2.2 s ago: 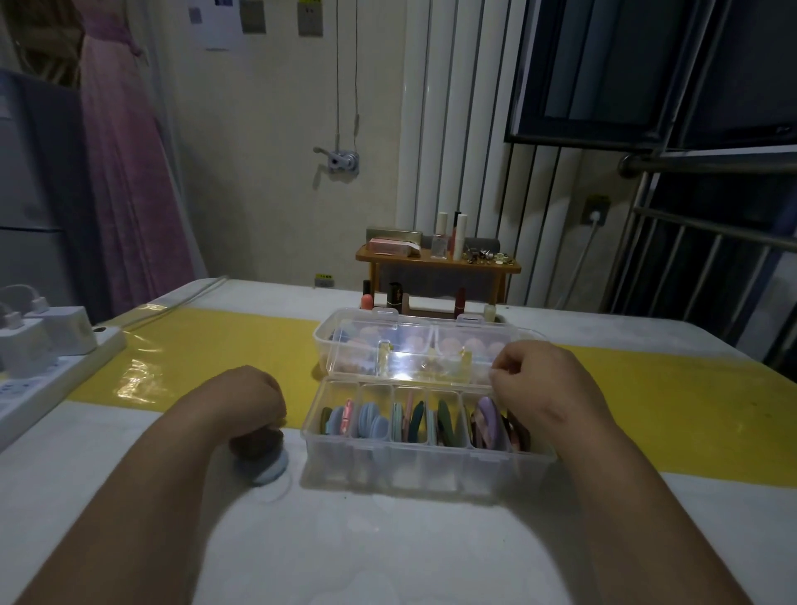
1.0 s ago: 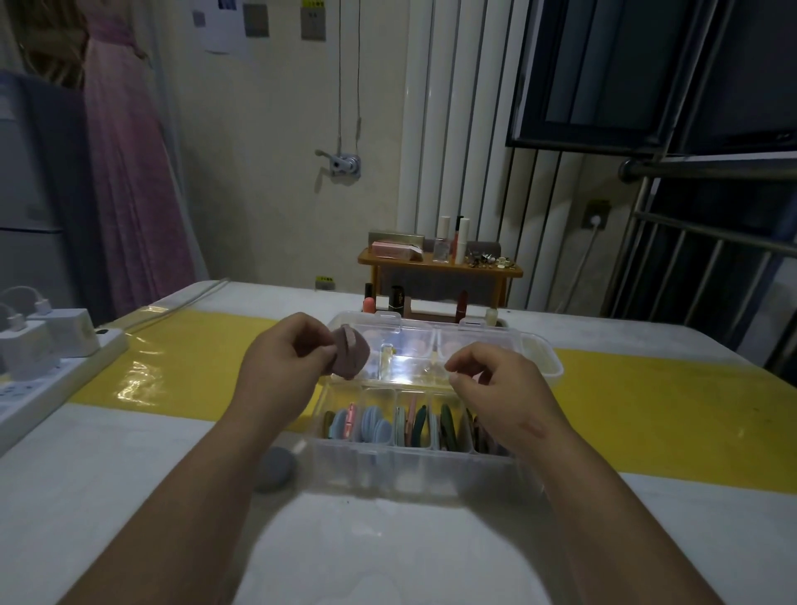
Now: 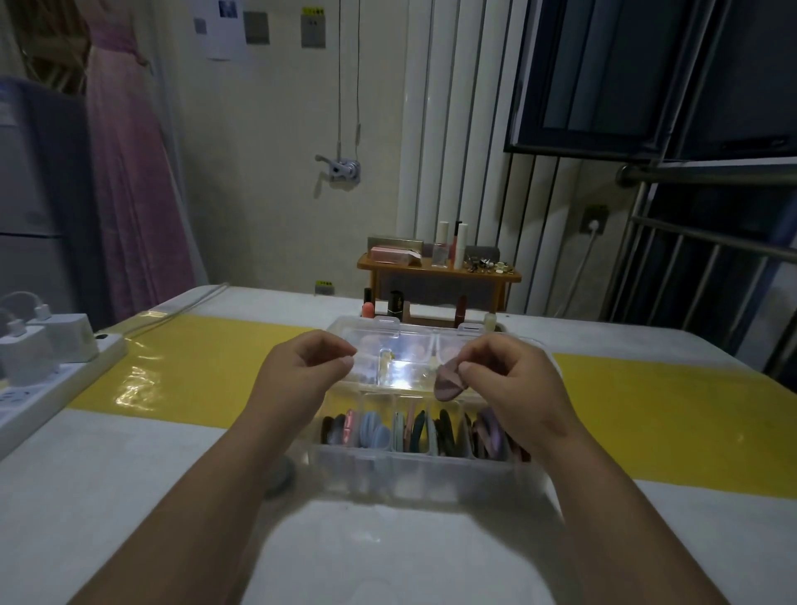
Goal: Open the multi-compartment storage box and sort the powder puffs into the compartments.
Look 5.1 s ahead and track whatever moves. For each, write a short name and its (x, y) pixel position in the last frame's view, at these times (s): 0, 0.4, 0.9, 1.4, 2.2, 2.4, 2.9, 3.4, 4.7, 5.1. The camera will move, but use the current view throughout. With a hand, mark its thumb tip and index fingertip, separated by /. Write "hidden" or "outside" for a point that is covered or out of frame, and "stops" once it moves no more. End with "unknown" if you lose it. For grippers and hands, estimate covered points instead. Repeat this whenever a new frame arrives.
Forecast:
mauve powder puff: (451, 379) (460, 410) (458, 431) hidden hidden hidden hidden hidden hidden hidden
round light blue powder puff: (279, 475) (279, 475) (279, 475) (279, 475) (279, 475) (279, 475) (264, 472) (303, 358) (385, 404) (375, 430)
left hand: (349, 360)/(357, 353) (347, 362)/(353, 357) (346, 363)/(352, 355) (344, 362)/(350, 356) (295, 383)/(317, 379) (288, 414)/(299, 422) (257, 460)/(279, 454) (297, 365)/(278, 357) (366, 432)/(397, 433) (371, 429)/(397, 430)
right hand: (459, 361)/(452, 365) (459, 390)/(453, 395) (450, 406)/(444, 415) (439, 408)/(436, 417) (447, 411)/(451, 420) (437, 419)/(451, 430) (458, 399)/(453, 394) (453, 394)/(443, 391) (403, 382)/(387, 376) (381, 404)/(366, 401)

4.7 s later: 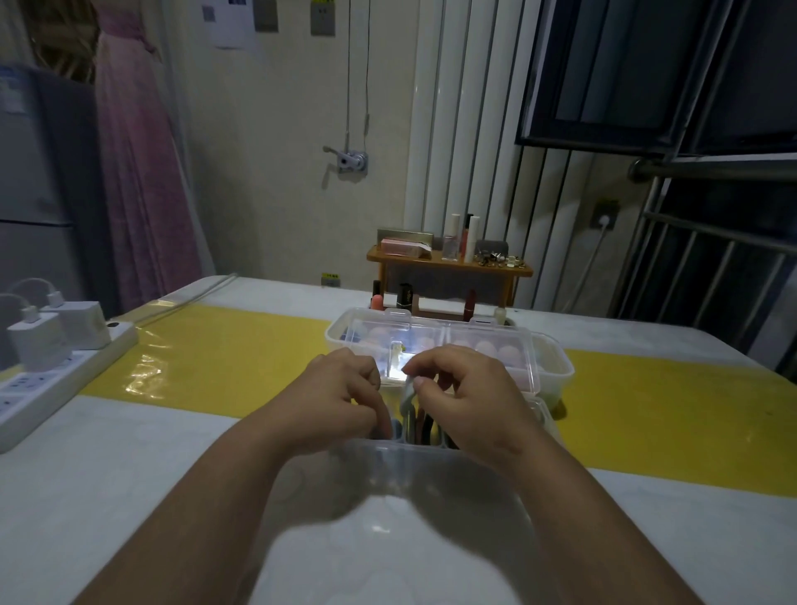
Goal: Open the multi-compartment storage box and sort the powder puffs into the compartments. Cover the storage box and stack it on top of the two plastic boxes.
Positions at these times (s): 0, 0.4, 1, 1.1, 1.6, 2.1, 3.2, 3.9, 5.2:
round light blue powder puff: (408, 394) (398, 421) (386, 424) (385, 425) (384, 423) hidden hidden hidden hidden
clear compartment storage box with yellow handle: (432, 444) (432, 444) (432, 444) (432, 444) (432, 444) (432, 444) (425, 423) (423, 424) (421, 345)
left hand: (379, 424)/(410, 425) (384, 421)/(410, 422) (363, 421)/(386, 427) (361, 418)/(386, 427) (352, 393)/(379, 403) (346, 360)/(348, 326) (327, 315)/(338, 347) (388, 405)/(381, 373) (372, 344)/(324, 292)
right hand: (416, 374)/(401, 368) (394, 396)/(378, 393) (396, 407)/(385, 416) (397, 410)/(387, 419) (398, 412)/(390, 429) (474, 365)/(466, 360) (515, 344)/(500, 357) (444, 400)/(451, 374) (460, 379)/(497, 312)

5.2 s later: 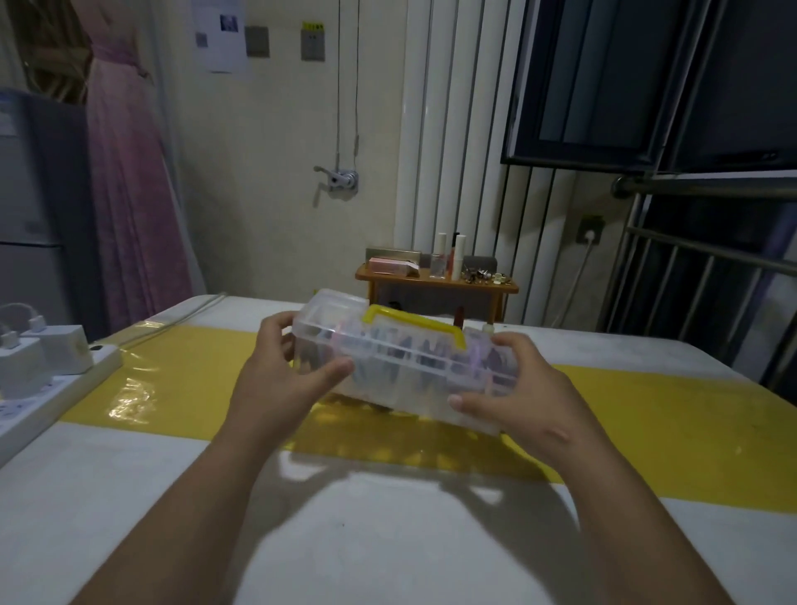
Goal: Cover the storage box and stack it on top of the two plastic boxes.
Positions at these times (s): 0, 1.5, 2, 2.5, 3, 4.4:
clear compartment storage box with yellow handle: (406, 365) (434, 338) (434, 338) (432, 339) (505, 345) (634, 353)
plastic tub with blue and pink sponges: hidden (376, 380) (375, 381) (376, 381) (449, 387) (580, 387)
plastic tub with pink and green sponges: hidden (489, 390) (490, 390) (490, 390) (565, 398) (698, 406)
left hand: (357, 365)/(309, 314) (375, 384)/(346, 339) (350, 352)/(315, 333) (355, 376)/(342, 344) (431, 379)/(421, 349) (567, 382)/(547, 352)
right hand: (445, 400)/(481, 332) (499, 413)/(534, 362) (497, 397)/(525, 360) (499, 399)/(518, 369) (575, 409)/(591, 379) (731, 424)/(738, 388)

